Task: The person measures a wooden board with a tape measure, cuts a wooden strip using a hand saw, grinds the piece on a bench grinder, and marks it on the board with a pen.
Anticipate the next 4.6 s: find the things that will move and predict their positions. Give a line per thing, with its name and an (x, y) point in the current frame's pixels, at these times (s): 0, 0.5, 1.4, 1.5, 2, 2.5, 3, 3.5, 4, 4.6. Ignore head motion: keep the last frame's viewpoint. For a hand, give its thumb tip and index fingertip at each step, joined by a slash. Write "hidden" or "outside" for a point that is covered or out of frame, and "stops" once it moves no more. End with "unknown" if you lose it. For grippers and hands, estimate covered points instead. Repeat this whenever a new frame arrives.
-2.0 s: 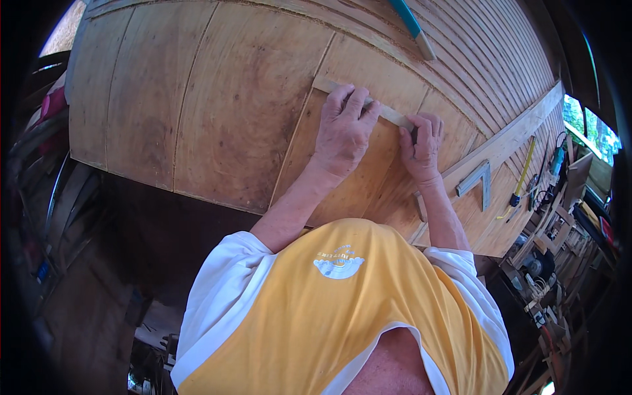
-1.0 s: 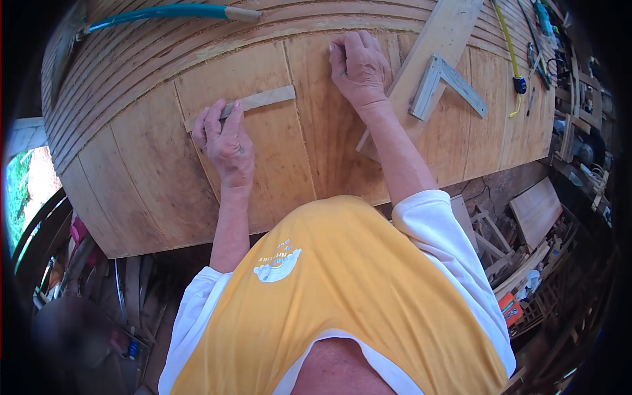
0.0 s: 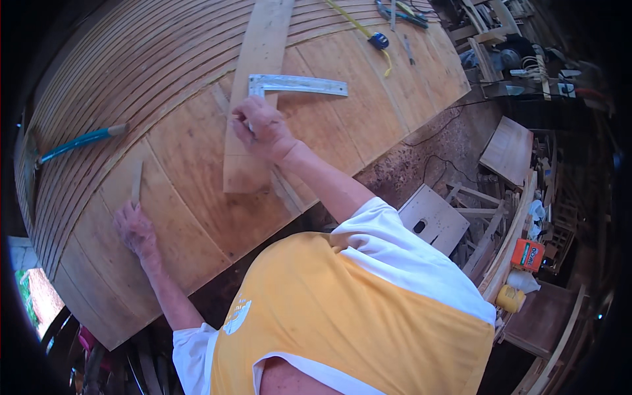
short flat wooden strip: (135, 196) (318, 127) (244, 125) (246, 121) (207, 114) (223, 116) (237, 118) (337, 119) (354, 132) (388, 128)
long wooden plank: (262, 54) (262, 54) (262, 54) (262, 54) (262, 54) (262, 54) (268, 28) (338, 37) (351, 57) (379, 54)
metal try square: (276, 84) (276, 84) (276, 84) (276, 84) (239, 83) (148, 160) (151, 166) stops
blue tape measure: (378, 41) (378, 41) (230, 35) (207, 46) (190, 71) stops
claw hammer with blue and black handle: (400, 15) (400, 15) (400, 15) (400, 15) (400, 15) (400, 15) (400, 15) (400, 15) (410, 29) (436, 46)
thin narrow wooden stick: (393, 14) (393, 14) (393, 14) (393, 14) (393, 14) (393, 14) (393, 14) (393, 14) (405, 25) (432, 40)
left hand: (137, 206)/(130, 200) (309, 140)/(306, 128) (249, 139)/(233, 130) (250, 134)/(236, 125) (205, 133)/(194, 122) (153, 209)/(144, 222) (258, 141)/(220, 112) (351, 133)/(321, 116) (365, 143)/(338, 130) (396, 134)/(377, 126)
right hand: (235, 120)/(239, 114) (388, 75)/(392, 73) (224, 52)/(231, 34) (201, 60)/(206, 38) (280, 63)/(282, 47) (289, 89)/(289, 76) (386, 35)/(387, 29) (403, 29)/(404, 18) (415, 43)/(420, 36) (436, 45)/(437, 40)

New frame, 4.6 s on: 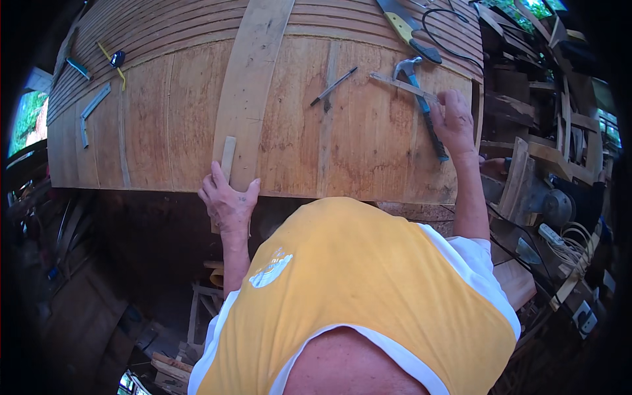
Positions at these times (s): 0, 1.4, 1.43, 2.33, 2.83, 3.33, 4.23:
short flat wooden strip: (225, 170) (176, 159) (174, 157) (179, 141) (179, 141) (192, 122) (303, 50)
long wooden plank: (249, 77) (258, 80) (258, 80) (258, 73) (161, 80) stops
ballpoint pen: (334, 86) (221, 105) (225, 105) (363, 118) (360, 119) (366, 119) (393, 123)
left hand: (252, 183)/(213, 161) (183, 163)/(172, 159) (182, 161)/(171, 156) (270, 151)/(239, 114) (157, 125)/(141, 96) (196, 123)/(192, 113) (317, 55)/(323, 49)
right hand: (429, 104)/(439, 97) (237, 109)/(241, 103) (244, 110)/(249, 103) (374, 131)/(379, 127) (374, 133)/(378, 129) (376, 138)/(381, 134) (393, 124)/(391, 127)

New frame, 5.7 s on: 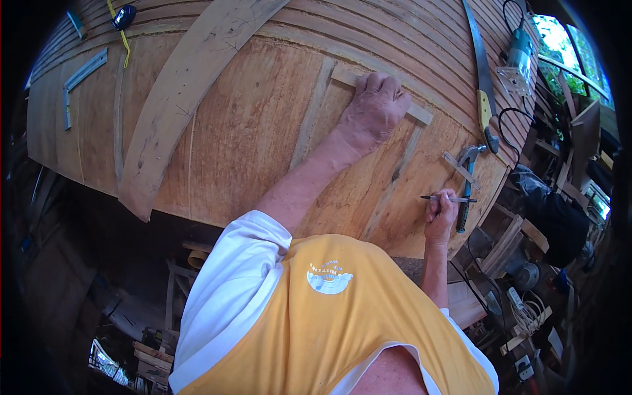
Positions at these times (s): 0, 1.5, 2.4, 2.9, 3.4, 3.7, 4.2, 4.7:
short flat wooden strip: (383, 96) (392, 98) (391, 95) (379, 114) (350, 223) (332, 233) stops
ballpoint pen: (448, 198) (436, 149) (441, 132) (445, 189) (412, 226) (421, 216) (423, 213) (424, 211)
left hand: (398, 107)/(401, 104) (381, 100)/(393, 91) (385, 98)/(397, 91) (368, 115)/(380, 106) (349, 220)/(359, 217) (339, 233)/(347, 231) stops
right hand: (445, 193)/(440, 196) (431, 134)/(432, 132) (431, 119)/(433, 119) (440, 173)/(442, 170) (409, 213)/(421, 206) (417, 203)/(428, 195) (420, 199)/(432, 190) (420, 197)/(432, 188)

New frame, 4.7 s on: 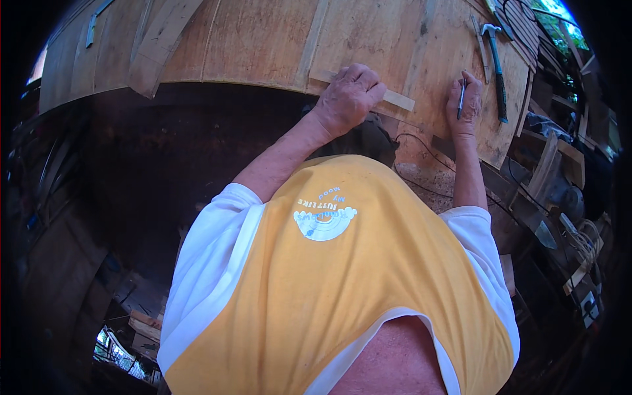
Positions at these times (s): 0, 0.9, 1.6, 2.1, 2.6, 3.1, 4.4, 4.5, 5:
short flat wooden strip: (363, 89) (362, 89) (366, 84) (367, 77) stops
ballpoint pen: (461, 98) (456, 97) (460, 100) (460, 101) (462, 101) (468, 98) (464, 104) (456, 115) (428, 125)
left hand: (372, 98)/(380, 90) (369, 95)/(378, 87) (364, 87)/(373, 77) (367, 81)/(375, 72) (371, 84)/(379, 75) (379, 85)/(383, 80) (376, 85)/(379, 81) (375, 85)/(378, 80) (366, 83)/(376, 74)
right hand: (454, 82)/(462, 72) (451, 80)/(461, 71) (455, 82)/(463, 75) (456, 81)/(462, 74) (456, 81)/(463, 73) (460, 80)/(469, 73) (455, 88)/(456, 81) (448, 97)/(444, 93) (421, 106)/(421, 106)

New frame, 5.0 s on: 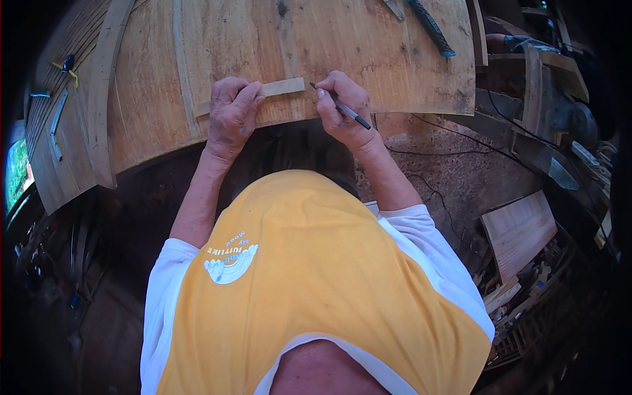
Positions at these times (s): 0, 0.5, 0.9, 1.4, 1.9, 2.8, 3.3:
short flat wooden strip: (251, 95) (249, 94) (249, 96) (111, 91) (85, 114) stops
long wooden plank: (104, 61) (104, 61) (104, 61) (104, 61) (120, 29) outside (195, 2)
ballpoint pen: (342, 107) (336, 101) (337, 103) (370, 104) (389, 99) outside outside
left hand: (259, 97)/(260, 84) (260, 96)/(261, 83) (261, 98)/(262, 84) (115, 97)/(112, 92) (124, 77)/(100, 66) (219, 58)/(177, 48) (222, 52)/(180, 44)
right hand: (322, 91)/(323, 90) (316, 90)/(319, 88) (314, 92)/(317, 90) (352, 83)/(355, 71) (377, 80)/(386, 67) outside outside

